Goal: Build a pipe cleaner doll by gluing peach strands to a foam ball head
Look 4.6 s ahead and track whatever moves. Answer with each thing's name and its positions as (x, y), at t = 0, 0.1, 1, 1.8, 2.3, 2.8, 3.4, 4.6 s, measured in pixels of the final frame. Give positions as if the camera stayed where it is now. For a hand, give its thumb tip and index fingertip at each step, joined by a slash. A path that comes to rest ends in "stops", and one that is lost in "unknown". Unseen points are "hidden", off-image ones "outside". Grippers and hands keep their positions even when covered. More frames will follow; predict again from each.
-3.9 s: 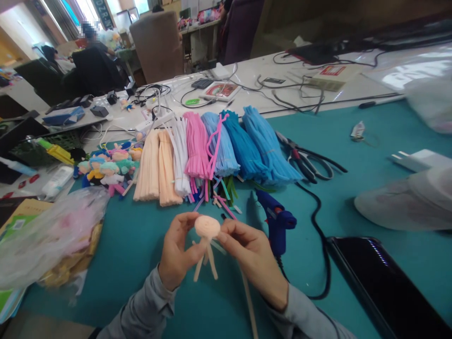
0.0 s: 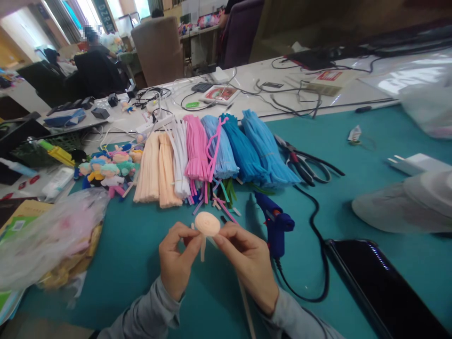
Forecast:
peach pipe cleaner doll: (207, 225) (206, 226) (202, 229) (201, 230) (199, 231) (203, 234) (204, 236) (192, 228)
left hand: (198, 235)/(199, 239) (200, 235)/(201, 239) (200, 236)/(196, 245) (198, 232)/(192, 243) (194, 231)/(190, 241) (199, 235)/(194, 246) (200, 238)/(197, 244) (182, 224)/(190, 222)
right hand: (213, 232)/(214, 242) (212, 231)/(213, 242) (208, 238)/(210, 248) (203, 243)/(214, 254) (212, 244)/(207, 257) (210, 250)/(212, 255) (207, 247)/(210, 253) (214, 239)/(210, 239)

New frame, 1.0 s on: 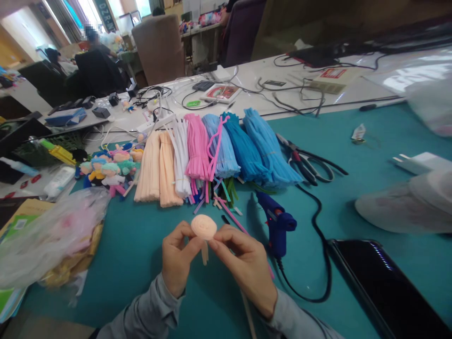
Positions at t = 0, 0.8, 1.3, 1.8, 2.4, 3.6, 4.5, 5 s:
peach pipe cleaner doll: (203, 229) (202, 229) (200, 230) (204, 234) (205, 235) (193, 227) (188, 226) (184, 231)
left hand: (201, 236)/(197, 244) (199, 231)/(193, 243) (195, 230)/(191, 241) (200, 235)/(195, 245) (201, 238)/(197, 244) (183, 223)/(191, 221) (179, 222)/(179, 228) (177, 229)/(179, 229)
right hand: (209, 237)/(211, 247) (204, 243)/(215, 253) (213, 244)/(208, 257) (211, 249)/(213, 255) (208, 247)/(211, 253) (215, 238)/(211, 238) (250, 260)/(231, 271) outside

